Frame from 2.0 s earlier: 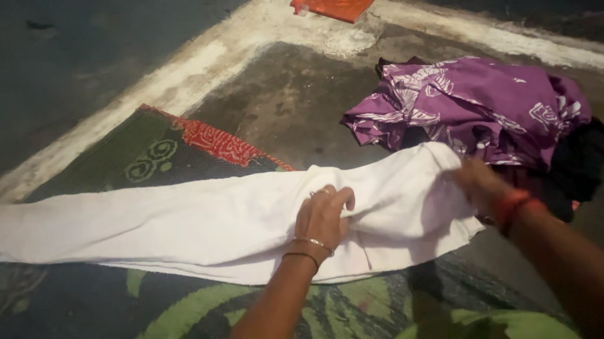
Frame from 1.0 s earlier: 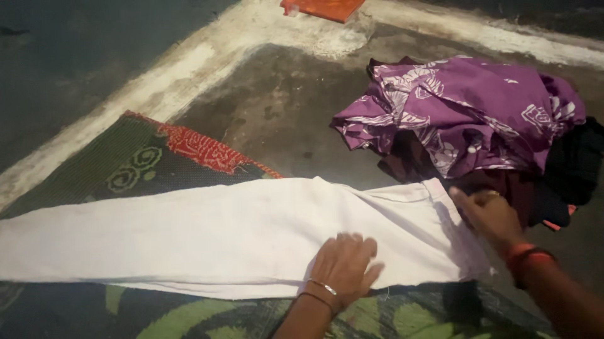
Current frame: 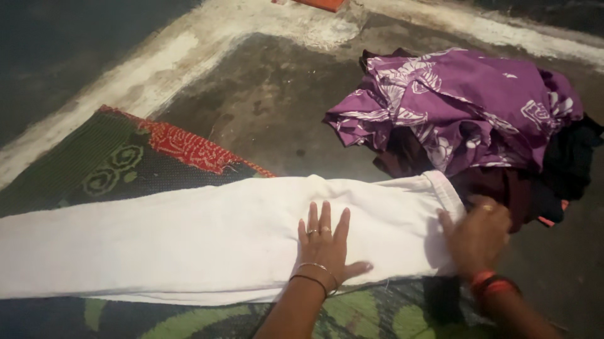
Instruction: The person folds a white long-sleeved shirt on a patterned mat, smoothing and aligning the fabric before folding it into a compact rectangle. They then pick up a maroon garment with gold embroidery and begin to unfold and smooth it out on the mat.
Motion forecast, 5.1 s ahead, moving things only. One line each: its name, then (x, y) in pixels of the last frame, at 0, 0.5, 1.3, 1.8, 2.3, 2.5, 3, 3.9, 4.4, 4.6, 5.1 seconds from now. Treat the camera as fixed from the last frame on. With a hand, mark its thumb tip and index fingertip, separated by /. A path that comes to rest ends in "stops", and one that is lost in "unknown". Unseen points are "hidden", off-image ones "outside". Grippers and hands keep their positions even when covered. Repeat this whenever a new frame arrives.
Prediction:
white garment: (250, 240) (244, 239) (243, 237) (177, 240) (177, 242) (175, 243) (184, 239) (175, 240) (202, 231) (197, 238) (167, 236)
left hand: (369, 267)/(344, 209) (398, 276)/(375, 218) (396, 242)/(384, 224) (230, 197)/(262, 200) (269, 217)/(250, 215) (270, 220)/(263, 220) (287, 213)/(277, 213) (290, 229)/(275, 191) (210, 244)/(206, 209) (141, 250)/(129, 217) (29, 249)/outside
right hand: (439, 213)/(471, 205) (441, 211)/(456, 207) (447, 229)/(442, 234) (283, 231)/(301, 197) (363, 214)/(373, 225) (358, 204)/(358, 233) (365, 184)/(384, 175) (307, 207)/(323, 170) (218, 231)/(223, 197) (153, 261)/(154, 216) (59, 277)/(72, 225)

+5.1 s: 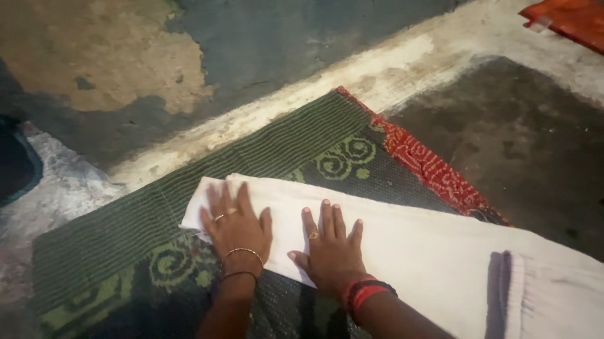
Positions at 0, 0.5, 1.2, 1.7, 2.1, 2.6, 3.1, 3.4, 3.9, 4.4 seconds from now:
white garment: (392, 259) (410, 260) (481, 295) (502, 302) (494, 303) (504, 310) (534, 314) (528, 314) (588, 337) (600, 338)
left hand: (266, 212)/(241, 185) (230, 199)/(178, 205) (309, 217)/(283, 210) (336, 242)/(333, 228) (373, 284)/(374, 249) (399, 318)/(402, 298) (367, 238)/(333, 218) (372, 244)/(332, 229) (515, 257)/(512, 245) (558, 279)/(554, 271)
right hand: (291, 253)/(308, 207) (299, 246)/(316, 206) (392, 242)/(386, 232) (413, 249)/(424, 248) (410, 254)/(409, 242) (427, 247)/(419, 261) (464, 248)/(471, 224) (433, 282)/(436, 262) (524, 253)/(487, 258) outside

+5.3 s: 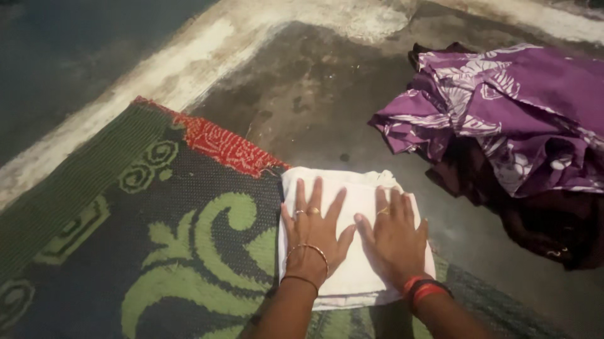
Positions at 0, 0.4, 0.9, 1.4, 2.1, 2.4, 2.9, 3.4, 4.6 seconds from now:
white garment: (351, 235) (359, 240) (372, 203) (337, 226) (273, 194) (202, 173) (197, 124) (205, 121) (204, 128)
left hand: (352, 226)/(344, 183) (326, 214)/(279, 207) (334, 170)/(318, 173) (293, 212)/(264, 213) (253, 206)/(262, 217) (163, 215)/(204, 211) (163, 129)/(162, 157) (164, 140)/(153, 133) (218, 180)/(183, 170)
right hand: (361, 216)/(386, 186) (345, 237)/(370, 193) (375, 194)/(391, 171) (392, 210)/(398, 213) (279, 166)/(284, 155) (236, 117)/(241, 113) (249, 130)/(250, 137) (247, 132)/(247, 136) (288, 196)/(287, 166)

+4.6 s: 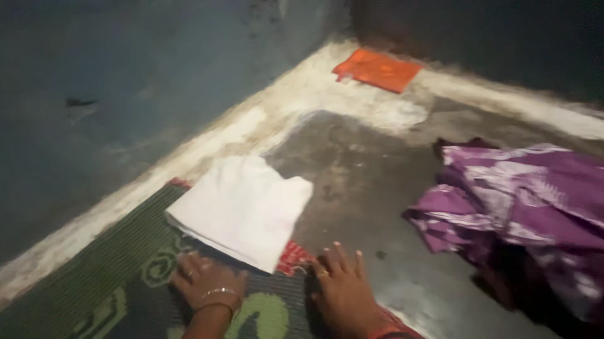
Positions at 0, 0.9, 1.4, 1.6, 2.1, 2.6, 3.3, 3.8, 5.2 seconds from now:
maroon garment with gold embroidery: (524, 287) outside outside (601, 174) (491, 258) (524, 158) (358, 251) (383, 294) (391, 297)
left hand: (245, 274)/(209, 261) outside/(576, 311) (591, 181)/(570, 173) (593, 125)/(603, 115) (505, 225)/(479, 198) (477, 119)/(478, 126) (233, 192)/(257, 227) (264, 228)/(271, 207) (208, 270)/(202, 261)
right hand: (319, 294)/(317, 260) outside outside outside (597, 231)/(575, 193) outside (524, 236)/(508, 223) (551, 309)/(542, 260) outside

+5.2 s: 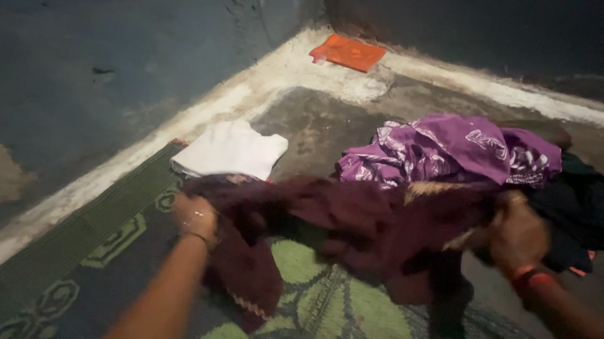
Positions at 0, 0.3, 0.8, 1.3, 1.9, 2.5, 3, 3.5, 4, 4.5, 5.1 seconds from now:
maroon garment with gold embroidery: (344, 226) (304, 216) (284, 218) stops
purple garment with white print: (453, 153) (453, 153) (453, 153) (446, 160) (458, 164) (548, 97) (510, 155) (493, 152) (507, 150) (555, 109) (547, 127)
left hand: (201, 197)/(196, 194) (149, 199)/(125, 205) (357, 194)/(343, 171) (375, 190)/(369, 179) (409, 171)/(406, 167) (526, 133)/(528, 107) (412, 238)/(399, 186) (364, 275)/(348, 237) (394, 264)/(372, 216) (392, 266)/(370, 217) (393, 269)/(371, 219)
right hand: (502, 210)/(501, 204) (464, 230)/(471, 232) (438, 204)/(443, 157) (433, 204)/(442, 156) (468, 185)/(470, 181) (575, 130)/outside (458, 200)/(465, 194) (414, 222)/(453, 189) (450, 186)/(452, 177) (548, 141)/(572, 137) (426, 255)/(441, 241)

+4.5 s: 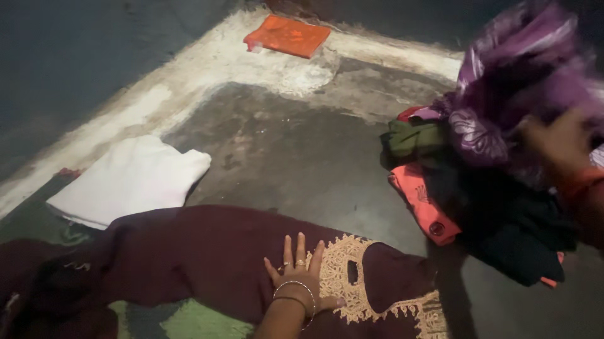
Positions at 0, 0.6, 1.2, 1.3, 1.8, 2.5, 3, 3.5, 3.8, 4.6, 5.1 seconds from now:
maroon garment with gold embroidery: (217, 259) (217, 259) (205, 260) (206, 257) (207, 251) (197, 251) (216, 255) (235, 238) (238, 233) (274, 261) (242, 259)
purple garment with white print: (524, 94) (516, 119) stops
left hand: (346, 311)/(319, 244) (347, 316)/(320, 248) (301, 261)/(304, 232) (299, 262)/(308, 228) (308, 286)/(321, 273) (321, 264)/(327, 252) (296, 250)/(294, 245) (334, 209)/(301, 148) (320, 293)/(320, 244) (402, 335)/(394, 308) (232, 321)/(224, 280)
right hand: (517, 130)/(543, 121) (389, 284)/(407, 262) (419, 272)/(426, 279) (399, 273)/(427, 261) (386, 284)/(383, 298) (360, 336)/(370, 267) (450, 290)/(434, 257) (473, 182)/(481, 167) (438, 265)/(466, 250) (490, 275)/(493, 282) (269, 284)/(266, 257)

